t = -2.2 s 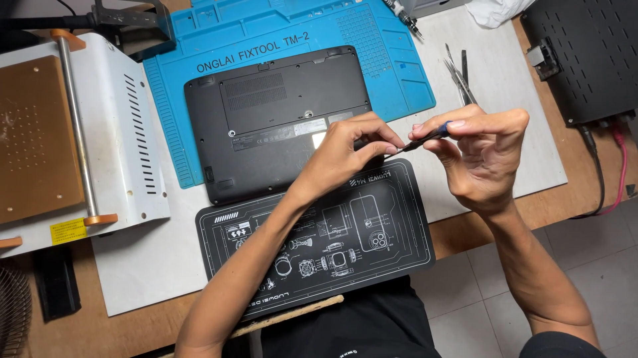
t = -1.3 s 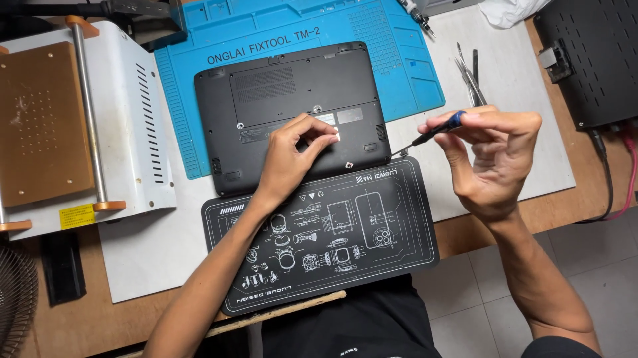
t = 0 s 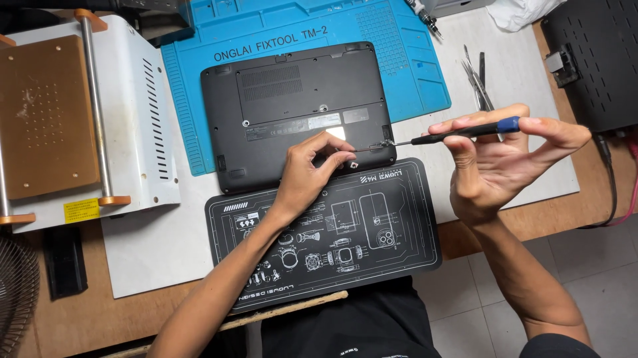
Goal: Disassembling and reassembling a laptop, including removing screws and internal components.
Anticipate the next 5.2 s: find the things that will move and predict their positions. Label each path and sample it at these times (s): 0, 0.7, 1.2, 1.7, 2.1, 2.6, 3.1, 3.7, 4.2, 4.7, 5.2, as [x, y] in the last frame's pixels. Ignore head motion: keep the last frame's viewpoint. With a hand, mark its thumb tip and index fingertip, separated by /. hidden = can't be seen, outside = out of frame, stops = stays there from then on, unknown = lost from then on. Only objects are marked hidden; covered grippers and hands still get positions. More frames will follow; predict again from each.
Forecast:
black precision screwdriver with blue cap: [437, 138] [392, 162] [390, 156] [382, 152] [380, 149] [380, 145] [395, 106] [372, 89] [339, 79] [342, 68] [337, 69]
left hand: [353, 153]/[352, 154] [322, 109]/[322, 105] [317, 92]/[317, 95] [315, 112]/[316, 114] [310, 130]/[313, 131] [314, 128]/[309, 123] [308, 127]/[301, 119] [303, 118]/[300, 95] [294, 105]/[299, 87] [327, 98]/[331, 93] [322, 95]/[320, 96]
right hand: [453, 125]/[517, 131] [406, 162]/[430, 164] [397, 161]/[423, 144] [397, 150]/[420, 139] [390, 151]/[411, 135] [391, 153]/[412, 136] [422, 100]/[478, 104] [389, 82]/[435, 69] [356, 73]/[374, 55] [336, 75]/[364, 45] [337, 67]/[356, 41]

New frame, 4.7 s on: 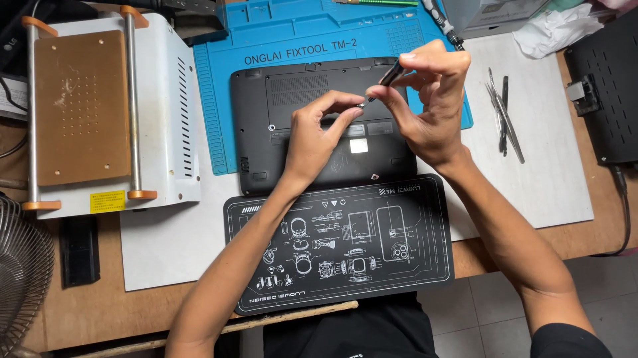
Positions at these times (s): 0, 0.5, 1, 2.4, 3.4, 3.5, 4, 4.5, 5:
black precision screwdriver with blue cap: [384, 82] [379, 83] [366, 84] [399, 60] [391, 32] [381, 29] [360, 29] [355, 29] [354, 23]
left hand: [360, 109]/[363, 104] [355, 106]/[352, 106] [333, 108]/[332, 107] [329, 110]/[327, 117] [328, 105]/[308, 81] [327, 105]/[308, 82] [324, 104]/[310, 83] [322, 103]/[311, 86] [321, 105]/[317, 91]
right hand: [375, 88]/[411, 62] [378, 81]/[404, 58] [371, 71]/[390, 45] [429, 38]/[485, 16] [414, 17]/outside [402, 16]/outside [358, 13]/outside [345, 5]/outside outside

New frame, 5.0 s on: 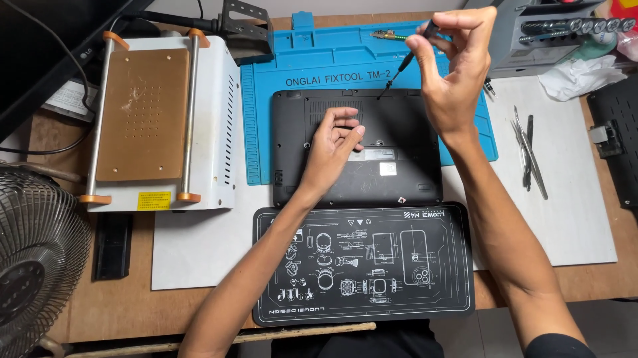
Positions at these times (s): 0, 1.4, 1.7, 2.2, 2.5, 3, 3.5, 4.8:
black precision screwdriver with blue cap: [408, 60] [377, 54] [364, 73] [399, 55] [402, 56] [394, 58] [392, 55] [372, 52]
left hand: [361, 128]/[357, 115] [349, 118]/[351, 112] [342, 107]/[344, 105] [328, 105]/[329, 104] [333, 105]/[334, 108] [331, 108]/[332, 113] [345, 116]/[326, 85] [297, 91]/[298, 77]
right hand: [414, 35]/[441, 23] [390, 42]/[403, 20] [371, 68]/[389, 39] [426, 36]/[480, 13] [426, 38]/[499, 1] [418, 42]/outside [404, 43]/[437, 24] [374, 29]/[403, 4]

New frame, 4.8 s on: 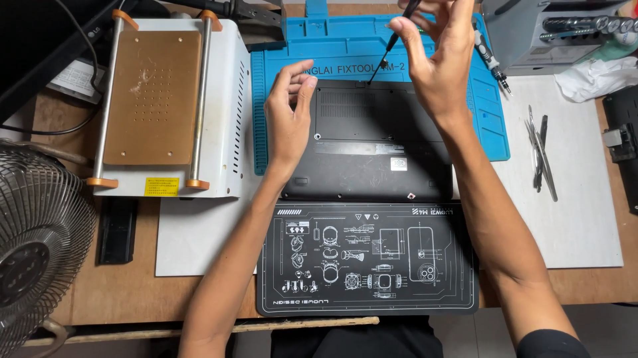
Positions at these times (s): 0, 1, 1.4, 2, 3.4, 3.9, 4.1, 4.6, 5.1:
black precision screwdriver with blue cap: [393, 41] [375, 54] [405, 38] [395, 35] [319, 53] [315, 47] [317, 47] [315, 52] [322, 46]
left hand: [311, 79]/[313, 65] [322, 81]/[324, 81] [328, 84]/[326, 86] [327, 87]/[326, 88] [307, 85]/[306, 65] [314, 75]/[318, 70] [317, 73]/[318, 68] [308, 70]/[314, 69] [284, 82]/[289, 84]
right hand: [396, 16]/outside [385, 36]/[423, 24] [455, 16]/outside [431, 15]/outside [308, 34]/[331, 14] [318, 32]/[329, 16] [322, 29]/[331, 12] [313, 35]/[323, 20] [324, 28]/[334, 2]

